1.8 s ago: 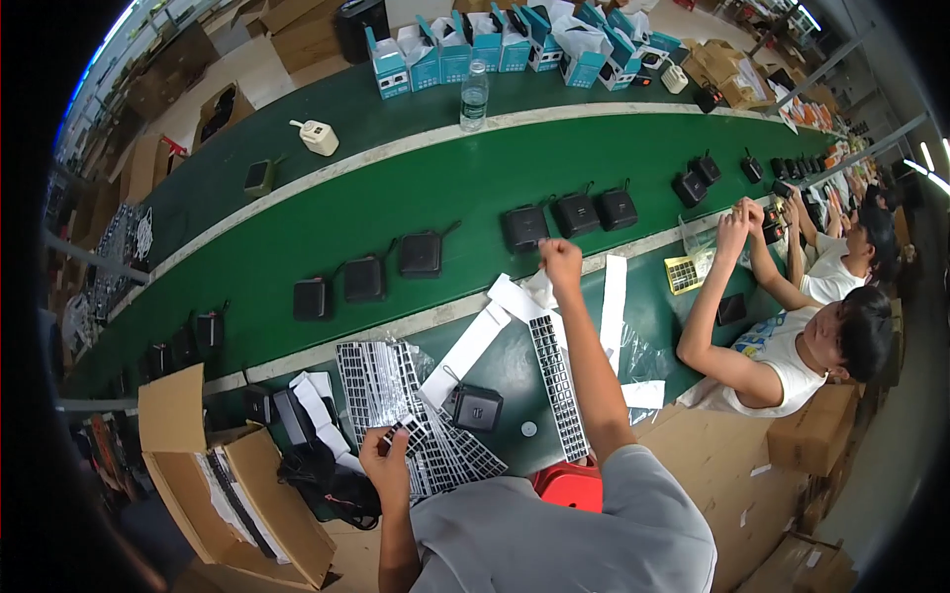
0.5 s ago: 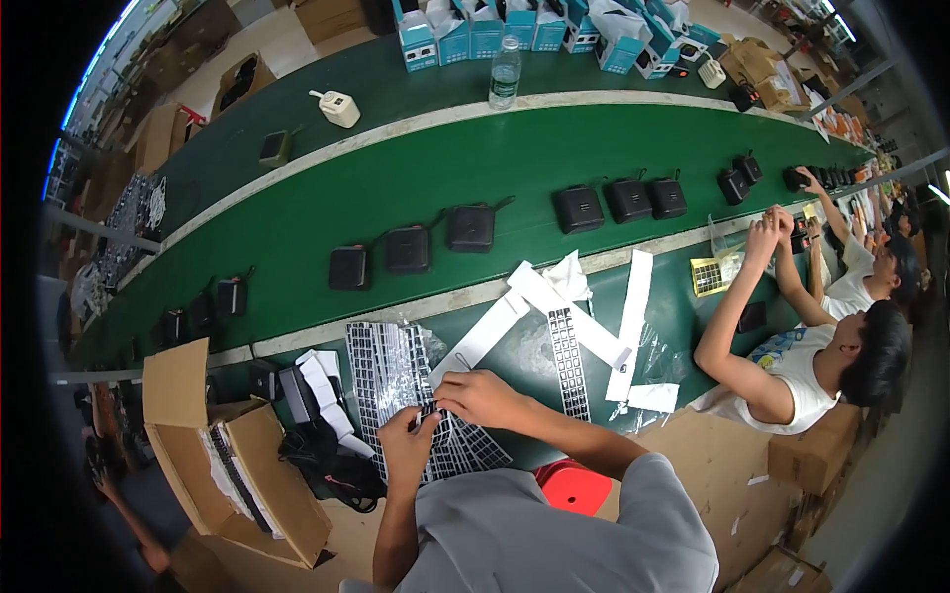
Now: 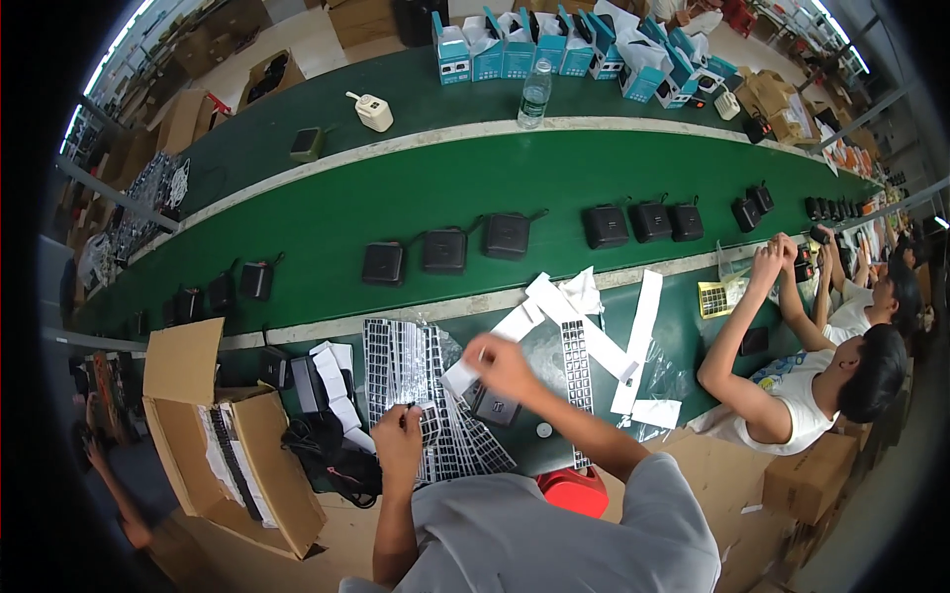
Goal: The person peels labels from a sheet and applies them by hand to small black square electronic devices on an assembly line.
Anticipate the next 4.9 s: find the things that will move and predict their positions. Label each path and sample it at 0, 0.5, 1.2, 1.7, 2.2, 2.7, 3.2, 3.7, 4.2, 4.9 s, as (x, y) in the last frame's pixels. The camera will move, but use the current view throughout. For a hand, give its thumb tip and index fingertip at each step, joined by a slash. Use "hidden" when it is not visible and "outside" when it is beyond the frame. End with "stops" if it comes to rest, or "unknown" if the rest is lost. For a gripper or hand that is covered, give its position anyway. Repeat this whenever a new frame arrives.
strip of small black labels: (420, 421) (434, 435) (434, 441) (448, 444) (425, 440) (431, 444) (432, 441) (435, 436) (434, 443) (444, 465)
left hand: (416, 409)/(409, 418) (430, 438)/(420, 434) (425, 432)/(416, 439) (447, 444)/(438, 444) (432, 446)/(421, 434) (435, 458)/(424, 435) (437, 455)/(424, 433) (440, 446)/(424, 429) (437, 451)/(427, 438) (432, 472)/(435, 473)
right hand: (467, 361)/(469, 360) (524, 226)/(529, 233) (441, 375)/(440, 368) (450, 437)/(447, 430) (474, 318)/(474, 320) (515, 232)/(523, 237) (532, 231)/(552, 240) (442, 440)/(433, 421) (445, 442)/(446, 441) (449, 453)/(451, 455)

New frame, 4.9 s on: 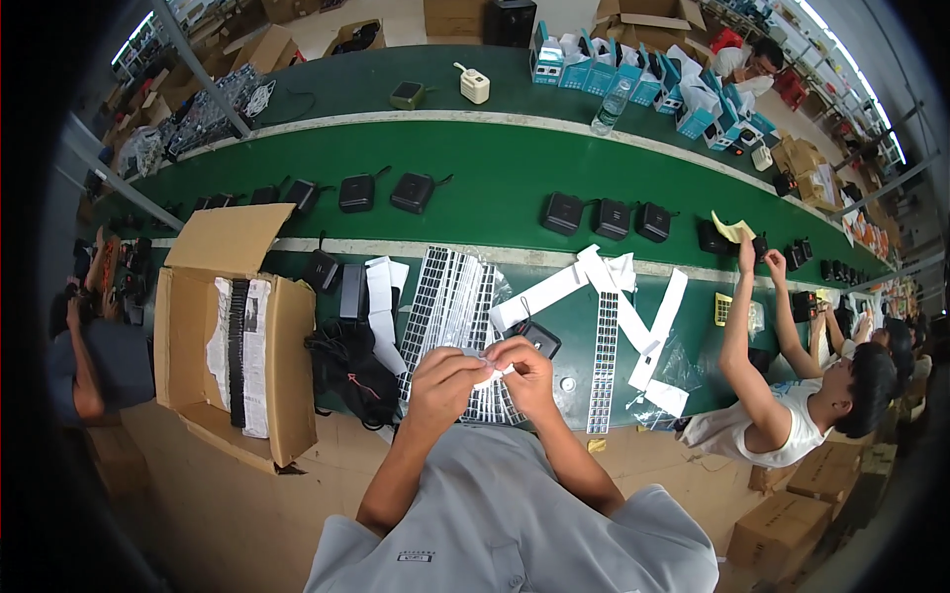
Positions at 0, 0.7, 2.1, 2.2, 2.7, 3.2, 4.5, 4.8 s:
strip of small black labels: (488, 372) (480, 363) (491, 347) (483, 341) (473, 351) (476, 353) (478, 381) (482, 379)
left hand: (478, 374)/(484, 371) (484, 373)/(479, 335) (491, 365)/(496, 332) (482, 357)/(484, 325) (470, 360)/(473, 334) (474, 363)/(475, 340) (484, 391)/(480, 368) (481, 394)/(480, 369)
right hand: (492, 367)/(495, 367) (501, 365)/(500, 348) (537, 310)/(536, 309) (570, 265)/(567, 270) (614, 225)/(615, 234) (625, 230)/(636, 239) (492, 367)/(489, 361) (492, 369)/(495, 363)

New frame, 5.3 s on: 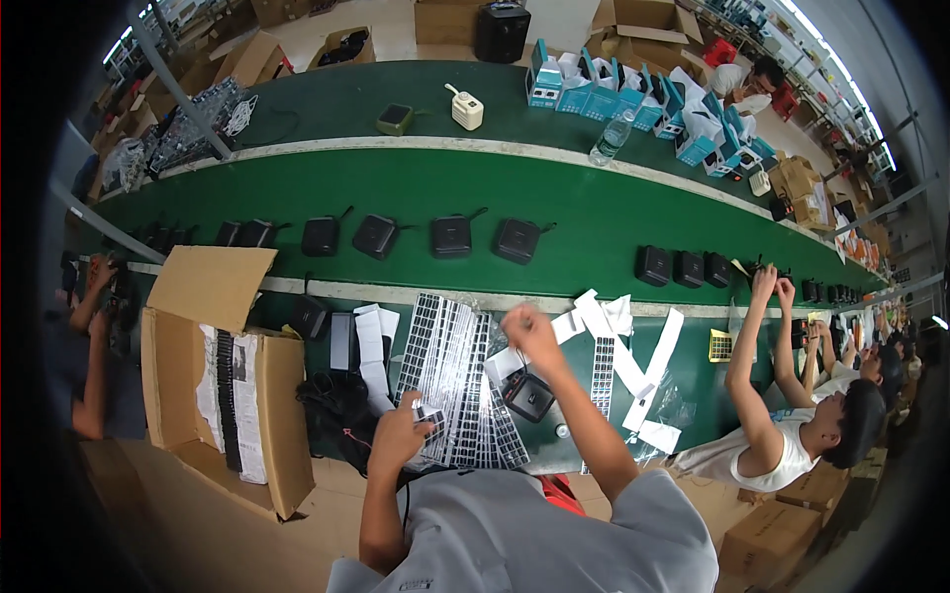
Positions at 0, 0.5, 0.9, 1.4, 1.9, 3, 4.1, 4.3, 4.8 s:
strip of small black labels: (427, 417) (428, 436) (436, 435) (440, 437) (447, 429) (463, 438) (478, 441) (476, 427) (443, 433)
left hand: (431, 425)/(416, 397) (426, 443)/(412, 419) (434, 441)/(423, 419) (438, 442)/(426, 422) (446, 434)/(431, 413) (471, 447)/(458, 410) (471, 457)/(468, 431) (469, 446)/(465, 419) (443, 440)/(434, 424)
right hand: (503, 324)/(504, 326) (533, 239)/(536, 249) (541, 241)/(545, 246) (548, 242)/(555, 246) (559, 260)/(564, 266) (474, 442)/(467, 431) (480, 426)/(479, 422) (484, 415)/(486, 413) (559, 252)/(560, 259)

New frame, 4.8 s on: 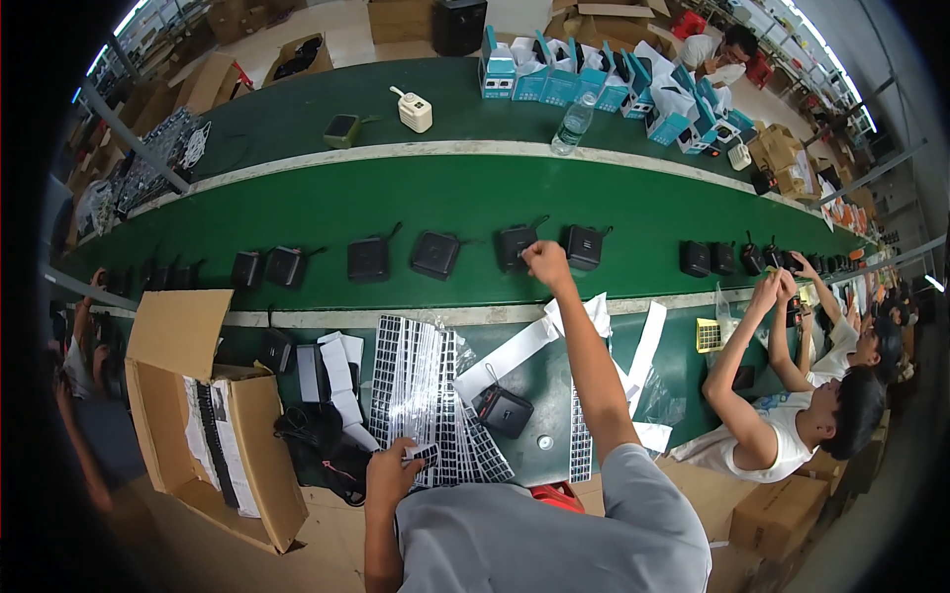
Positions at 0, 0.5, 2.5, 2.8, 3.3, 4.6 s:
strip of small black labels: (422, 455) (433, 450) (442, 449) (441, 455) (444, 458) (436, 425)
left hand: (422, 462)/(412, 447) (432, 459)/(425, 445) (441, 456)/(430, 454) (441, 459)/(432, 458) (443, 463)/(440, 456) (434, 422)/(424, 425)
right hand: (524, 253)/(527, 259) (530, 245)/(534, 249) (453, 450)/(450, 448) (453, 450)/(454, 453) (450, 455)/(459, 457) (513, 361)/(512, 365)

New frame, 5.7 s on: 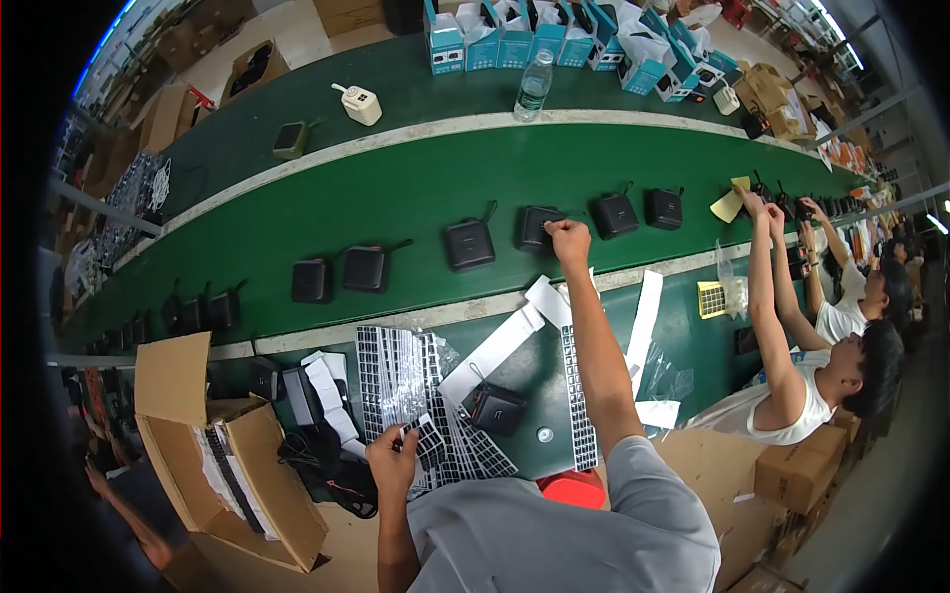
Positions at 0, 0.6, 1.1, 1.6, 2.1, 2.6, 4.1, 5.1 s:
strip of small black labels: (422, 436) (436, 439) (447, 448) (415, 459) (424, 455) (434, 452) (420, 478) (429, 473)
left hand: (413, 434)/(407, 430) (432, 435)/(419, 444) (447, 448)/(435, 453) (403, 450)/(393, 460) (416, 449)/(406, 459) (429, 446)/(417, 456) (409, 460)/(398, 466) (417, 454)/(405, 462)
right hand: (546, 222)/(551, 232) (481, 358)/(476, 352) (461, 441)/(463, 436) (517, 248)/(522, 255) (525, 227)/(531, 229) (502, 286)/(506, 281) (481, 236)/(487, 239) (497, 257)/(513, 258)

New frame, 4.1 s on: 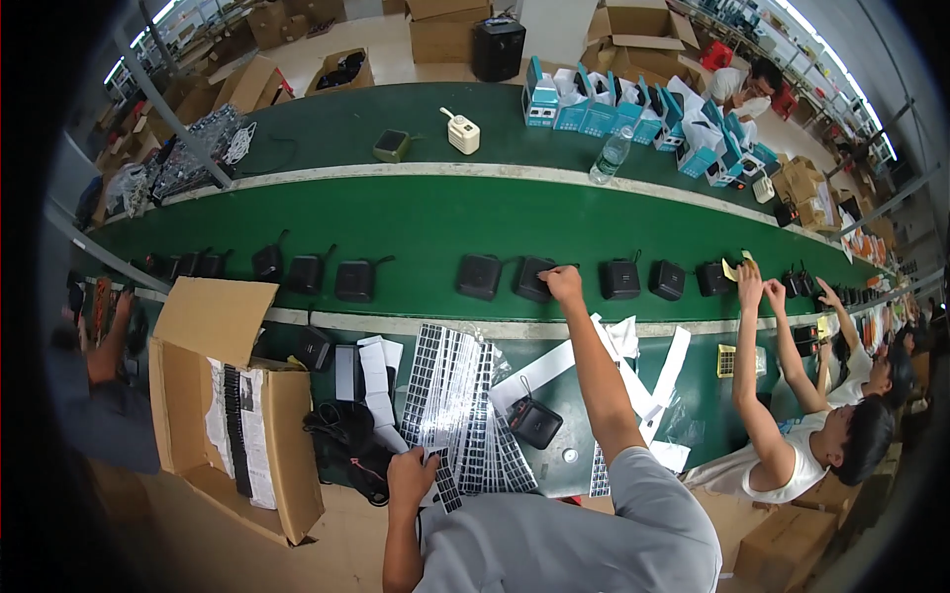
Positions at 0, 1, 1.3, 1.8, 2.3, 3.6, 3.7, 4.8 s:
strip of small black labels: (442, 477) (453, 474) (468, 462) (469, 459) (469, 455) (476, 452) (475, 450) (502, 464)
left hand: (436, 458)/(422, 462) (447, 453)/(431, 460) (453, 443)/(444, 440) (457, 457)/(463, 443) (445, 451)/(457, 445) (468, 457)/(461, 452) (469, 457)/(462, 452) (494, 469)/(500, 470)
right hand: (540, 274)/(545, 278) (554, 293)/(566, 298) (478, 441)/(469, 425) (488, 448)/(489, 448) (478, 453)/(480, 451) (477, 456)/(477, 450) (479, 454)/(481, 453) (508, 451)/(517, 442)

